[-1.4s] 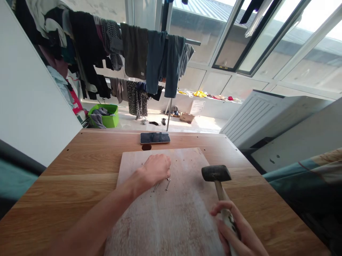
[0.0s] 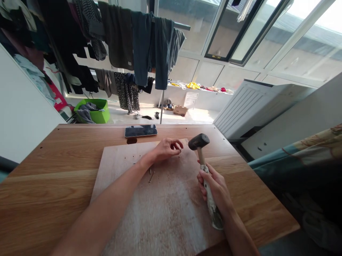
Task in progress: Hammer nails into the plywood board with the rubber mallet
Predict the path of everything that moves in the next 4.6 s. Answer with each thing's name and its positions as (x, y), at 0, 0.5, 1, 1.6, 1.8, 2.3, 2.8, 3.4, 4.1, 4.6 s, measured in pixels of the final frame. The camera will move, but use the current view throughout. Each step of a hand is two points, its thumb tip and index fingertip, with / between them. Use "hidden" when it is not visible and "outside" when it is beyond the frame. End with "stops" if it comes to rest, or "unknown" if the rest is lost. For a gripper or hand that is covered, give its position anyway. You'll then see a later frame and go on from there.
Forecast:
rubber mallet: (206, 174) (200, 176) (202, 176) (205, 174) (208, 173) (206, 173) (204, 173) (202, 174) (194, 179) (192, 180)
left hand: (180, 152)/(182, 150) (178, 150)/(181, 149) (179, 151)/(181, 140) (183, 154)/(179, 139) (181, 157)/(176, 140) (164, 158)/(165, 158) (166, 153)/(167, 152) (169, 153)/(171, 152) stops
right hand: (199, 169)/(196, 162) (194, 172)/(191, 163) (199, 173)/(194, 162) (202, 170)/(197, 162) (204, 168)/(200, 165) (202, 168)/(200, 170) (199, 169)/(197, 171) (198, 171)/(194, 164) (189, 178)/(185, 165) (187, 178)/(184, 166)

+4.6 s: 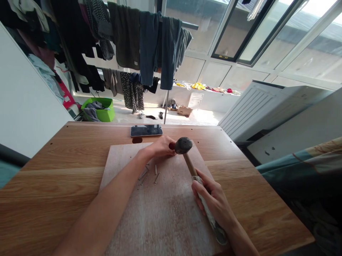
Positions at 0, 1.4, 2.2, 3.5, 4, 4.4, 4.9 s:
rubber mallet: (198, 183) (199, 182) (194, 184) (195, 184) (195, 184) (184, 181) (180, 182)
left hand: (175, 154)/(174, 153) (166, 154)/(170, 155) (168, 154)/(171, 147) (162, 150)/(163, 150) (160, 153)/(164, 150) stops
right hand: (193, 180)/(190, 167) (195, 179)/(190, 168) (189, 182)/(185, 170) (191, 183)/(187, 169) (191, 183)/(186, 170) (177, 179)/(174, 169) (175, 181)/(172, 171)

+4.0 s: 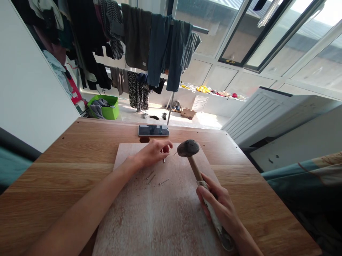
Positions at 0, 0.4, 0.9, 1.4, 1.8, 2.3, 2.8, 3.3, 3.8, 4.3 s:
rubber mallet: (203, 187) (193, 182) (189, 183) (192, 184) (192, 184) (191, 186) (186, 186) stops
steel nail: (164, 160) (164, 160) (164, 160) (160, 163) (160, 157) (158, 153) stops
steel nail: (151, 179) (151, 179) (151, 179) (151, 179) (151, 179) (151, 179) (151, 179) (151, 179) (151, 171) (151, 164)
left hand: (168, 154)/(172, 151) (167, 155)/(171, 148) (166, 155)/(171, 149) (157, 161)/(155, 161) (155, 161)/(156, 163) (158, 155)/(160, 154) (156, 155)/(159, 156) (156, 156)/(157, 155) (152, 179)/(152, 176) (145, 164)/(146, 168)
right hand: (200, 186)/(193, 172) (187, 180)/(182, 170) (185, 182)/(180, 172) (189, 183)/(184, 170) (188, 183)/(183, 170) (187, 184)/(183, 171) (183, 184)/(176, 171) stops

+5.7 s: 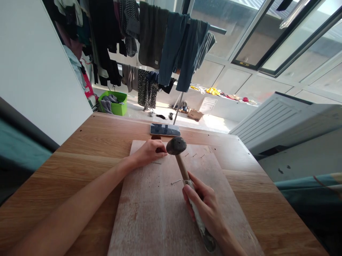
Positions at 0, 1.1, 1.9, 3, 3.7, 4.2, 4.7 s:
rubber mallet: (189, 186) (189, 187) (189, 187) (199, 182) (192, 186) (188, 187) (176, 188)
steel nail: (157, 163) (158, 153) (160, 152) (158, 153) (158, 153) (158, 153) hidden
steel nail: (176, 182) (176, 182) (176, 182) hidden (151, 152) stops
left hand: (166, 154)/(166, 156) (154, 153)/(155, 156) (160, 154)/(160, 155) (176, 186)/(176, 185) (145, 153)/(145, 156) (150, 154)/(154, 153) (152, 155)/(152, 155)
right hand: (185, 184)/(179, 171) (185, 185)/(179, 172) (185, 185)/(179, 172) (197, 182)/(193, 168) (190, 186)/(185, 172) (186, 186)/(179, 171) (173, 187)/(167, 172)

